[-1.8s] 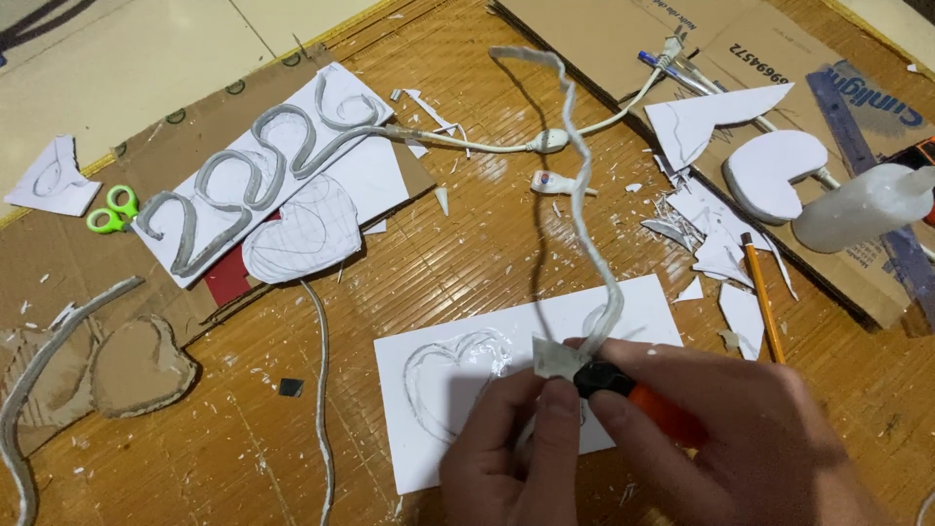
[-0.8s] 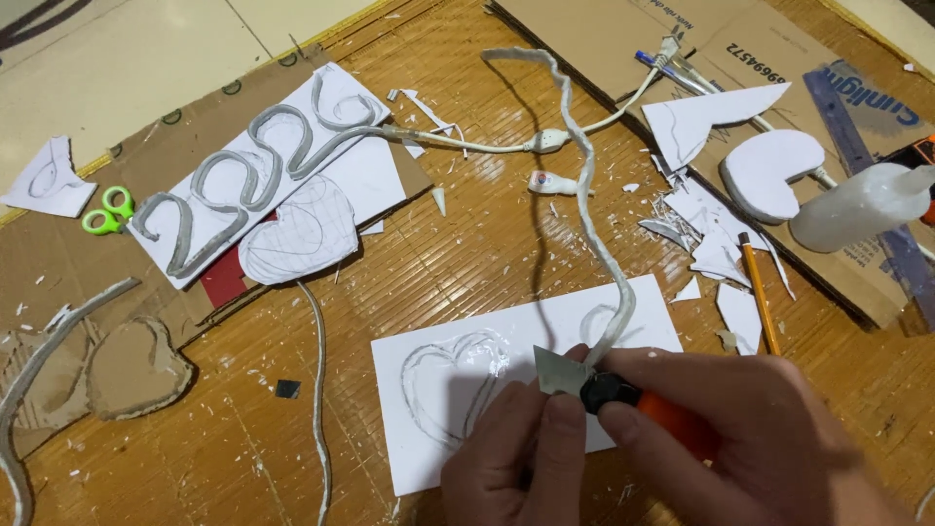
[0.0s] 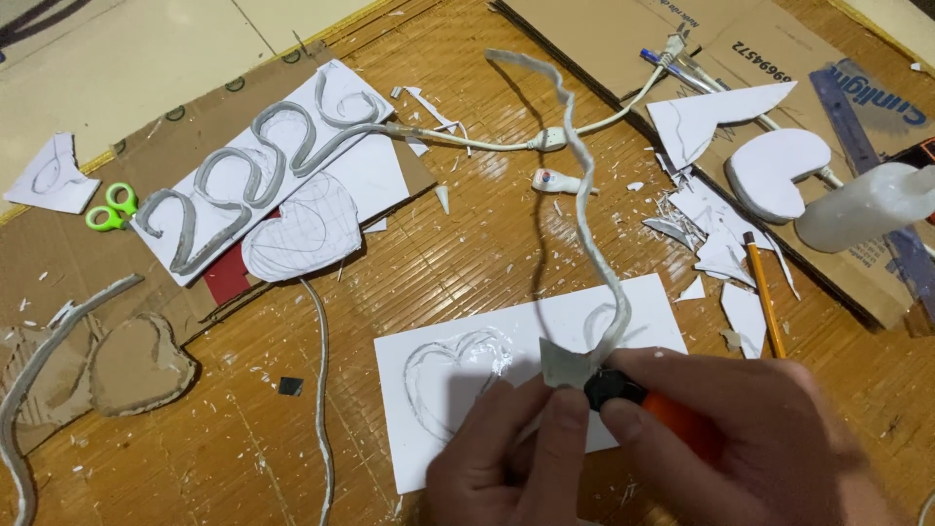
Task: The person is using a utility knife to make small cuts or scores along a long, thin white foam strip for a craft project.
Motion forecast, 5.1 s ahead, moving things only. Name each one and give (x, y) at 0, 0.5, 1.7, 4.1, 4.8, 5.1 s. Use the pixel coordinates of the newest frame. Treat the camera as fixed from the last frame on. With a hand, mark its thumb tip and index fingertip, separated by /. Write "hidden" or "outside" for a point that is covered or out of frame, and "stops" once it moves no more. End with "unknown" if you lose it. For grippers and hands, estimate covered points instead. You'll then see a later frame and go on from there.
orange and black utility knife: (662, 409) (662, 412) (670, 396) (693, 352) (685, 360) (677, 365)
long thin white foam strip: (612, 281) (613, 278) (594, 288) (608, 303) (594, 307) (583, 303)
left hand: (573, 411)/(579, 383) (577, 411)/(584, 381) (583, 404)/(614, 376) outside (460, 299)/(456, 303) outside
right hand: (627, 429)/(620, 389) (628, 433)/(626, 388) (627, 411)/(607, 367) (657, 389)/(649, 372) (650, 401)/(641, 381) (639, 404)/(628, 398)

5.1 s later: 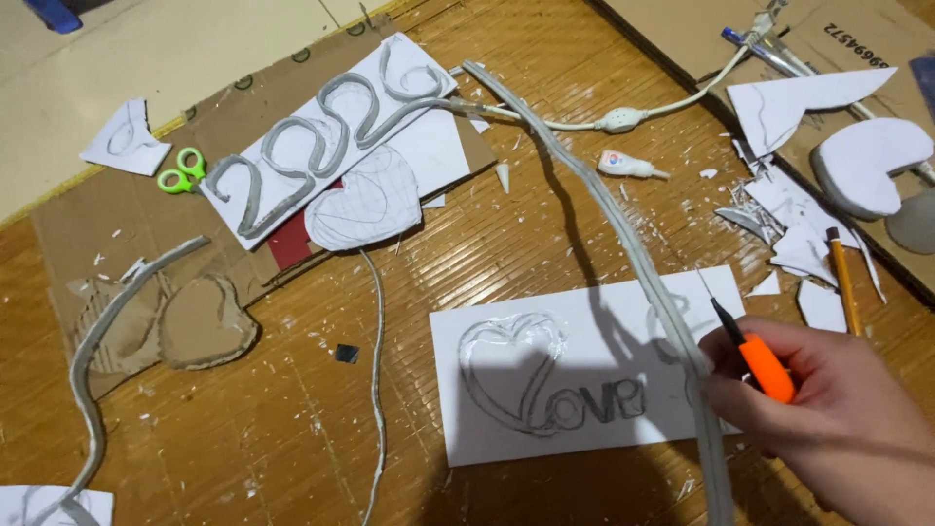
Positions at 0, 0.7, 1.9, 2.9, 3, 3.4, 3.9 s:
orange and black utility knife: (760, 361) (762, 364) (730, 395) (715, 393) (716, 391) (705, 386) (691, 378)
long thin white foam strip: (654, 289) (641, 272) (621, 271) (619, 278) (621, 277) (614, 280) (627, 282)
left hand: (608, 509)/outside (668, 387)/(661, 364) (642, 380)/(656, 331) (633, 379)/(653, 330) (635, 383)/(655, 342) (623, 377)/(643, 346) (635, 377)/(665, 345)
right hand: (712, 398)/(699, 391) (692, 373)/(688, 372) (686, 407)/(663, 399) (665, 399)/(648, 396) (666, 391)/(647, 382) (656, 384)/(649, 379) (662, 390)/(679, 446)

